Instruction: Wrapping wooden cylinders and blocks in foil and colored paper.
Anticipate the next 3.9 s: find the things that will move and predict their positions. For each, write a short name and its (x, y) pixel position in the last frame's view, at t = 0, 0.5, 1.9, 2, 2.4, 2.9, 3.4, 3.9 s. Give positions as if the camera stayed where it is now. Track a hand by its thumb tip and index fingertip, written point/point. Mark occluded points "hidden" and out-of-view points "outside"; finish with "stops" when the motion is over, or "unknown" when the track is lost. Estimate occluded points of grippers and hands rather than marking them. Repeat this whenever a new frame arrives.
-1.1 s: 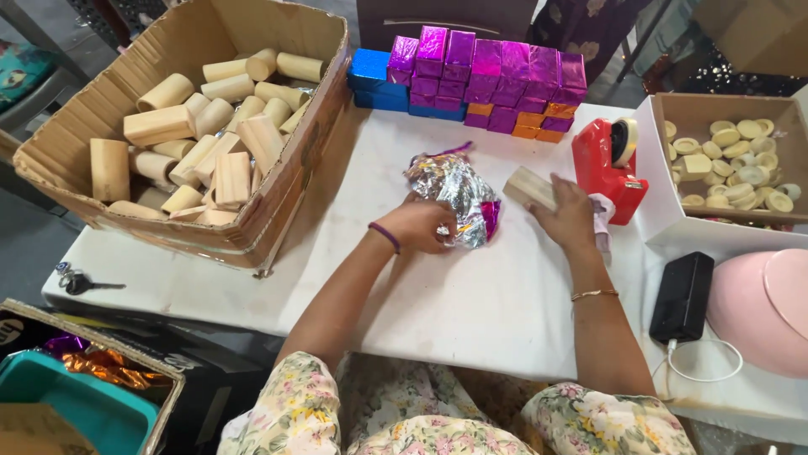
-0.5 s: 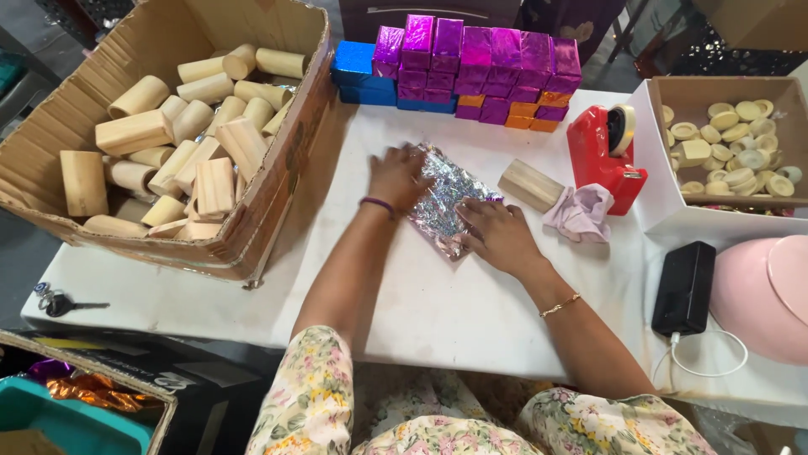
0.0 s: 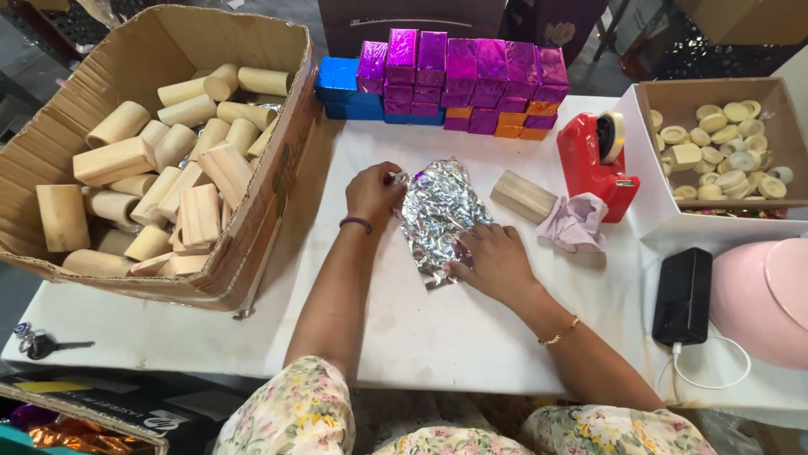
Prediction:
silver and purple foil sheet: (443, 219) (451, 217) (480, 254) (481, 256) (480, 251) (478, 254) (480, 258) (482, 247)
left hand: (406, 188)/(399, 174) (409, 178)/(418, 171) (468, 194)/(467, 185) (474, 191)/(471, 184) (470, 203)/(490, 186) (474, 209)/(471, 203) (475, 210)/(464, 208) (470, 199)/(473, 187)
right hand: (450, 264)/(460, 240) (416, 247)/(414, 208) (478, 214)/(517, 138) (479, 210)/(508, 142) (485, 213)/(516, 137) (486, 224)/(503, 147) (479, 227)/(497, 152) (486, 208)/(507, 149)

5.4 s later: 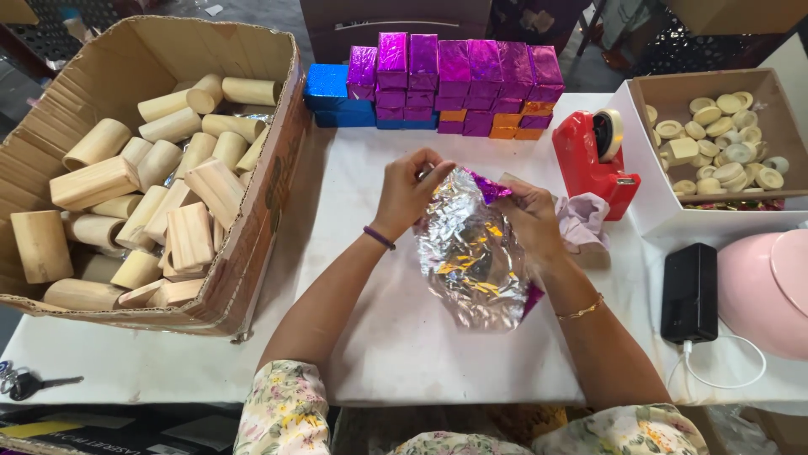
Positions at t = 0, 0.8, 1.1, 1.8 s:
silver and purple foil sheet: (475, 248) (457, 229) stops
left hand: (451, 164)/(441, 172) (472, 242)/(448, 195) (456, 235)/(446, 193) (434, 206)/(413, 185)
right hand: (489, 200)/(483, 192) (483, 200)/(485, 181) (436, 235)/(439, 198) (466, 221)/(469, 194)

